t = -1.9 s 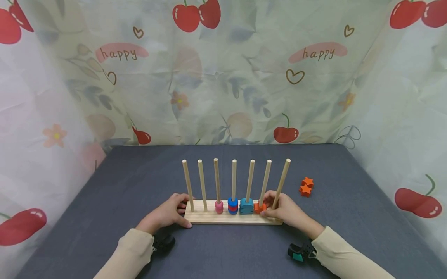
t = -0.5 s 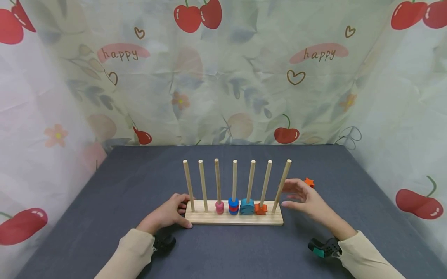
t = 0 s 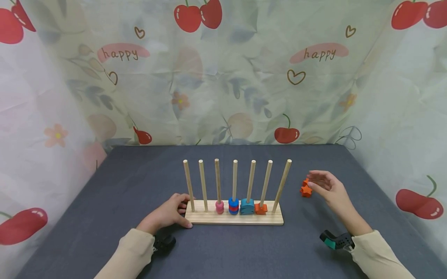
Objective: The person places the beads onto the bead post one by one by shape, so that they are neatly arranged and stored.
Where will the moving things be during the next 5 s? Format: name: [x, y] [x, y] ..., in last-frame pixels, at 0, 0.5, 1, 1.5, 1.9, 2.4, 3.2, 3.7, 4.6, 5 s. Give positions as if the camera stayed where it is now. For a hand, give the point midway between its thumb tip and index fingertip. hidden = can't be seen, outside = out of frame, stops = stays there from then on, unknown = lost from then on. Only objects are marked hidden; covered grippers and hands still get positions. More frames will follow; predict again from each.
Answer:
orange star-shaped bead: [306, 191] [306, 191] [306, 191] [307, 190] [305, 187] [304, 184] [304, 184] [304, 183] [300, 166] [301, 156]
right hand: [304, 176] [307, 184] [305, 191] [306, 191] [303, 188] [301, 184] [298, 181] [296, 180] [295, 163] [295, 153]

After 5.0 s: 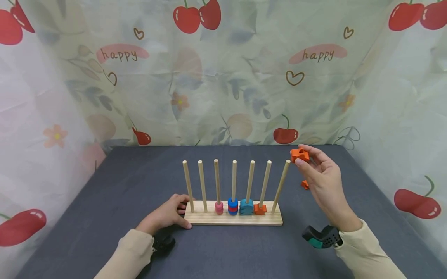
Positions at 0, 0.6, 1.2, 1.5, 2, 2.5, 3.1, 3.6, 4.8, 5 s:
orange star-shaped bead: [300, 156] [284, 153] [271, 159] [270, 161] [268, 172] [265, 186] [262, 201] stops
right hand: [294, 153] [281, 154] [270, 157] [268, 160] [266, 170] [263, 184] [260, 199] [261, 202] [296, 179] [304, 174]

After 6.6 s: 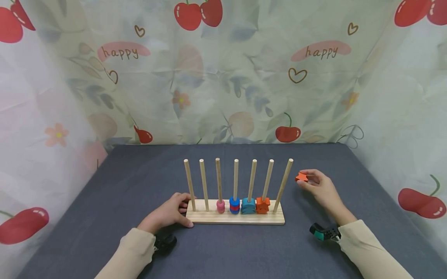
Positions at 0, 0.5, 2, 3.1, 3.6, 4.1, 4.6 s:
orange star-shaped bead: [302, 177] [296, 177] [304, 154] [277, 152] [272, 160] [270, 170] [267, 185]
right hand: [295, 175] [291, 174] [301, 154] [276, 152] [271, 159] [270, 168] [266, 182]

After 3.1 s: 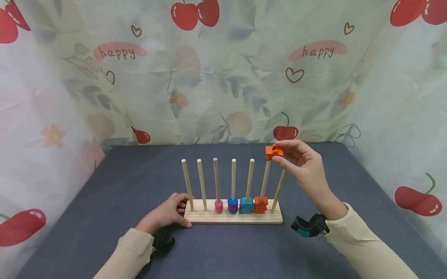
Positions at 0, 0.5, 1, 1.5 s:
orange star-shaped bead: [274, 152] [270, 159] [268, 169] [264, 184]
right hand: [274, 151] [269, 158] [267, 167] [264, 181]

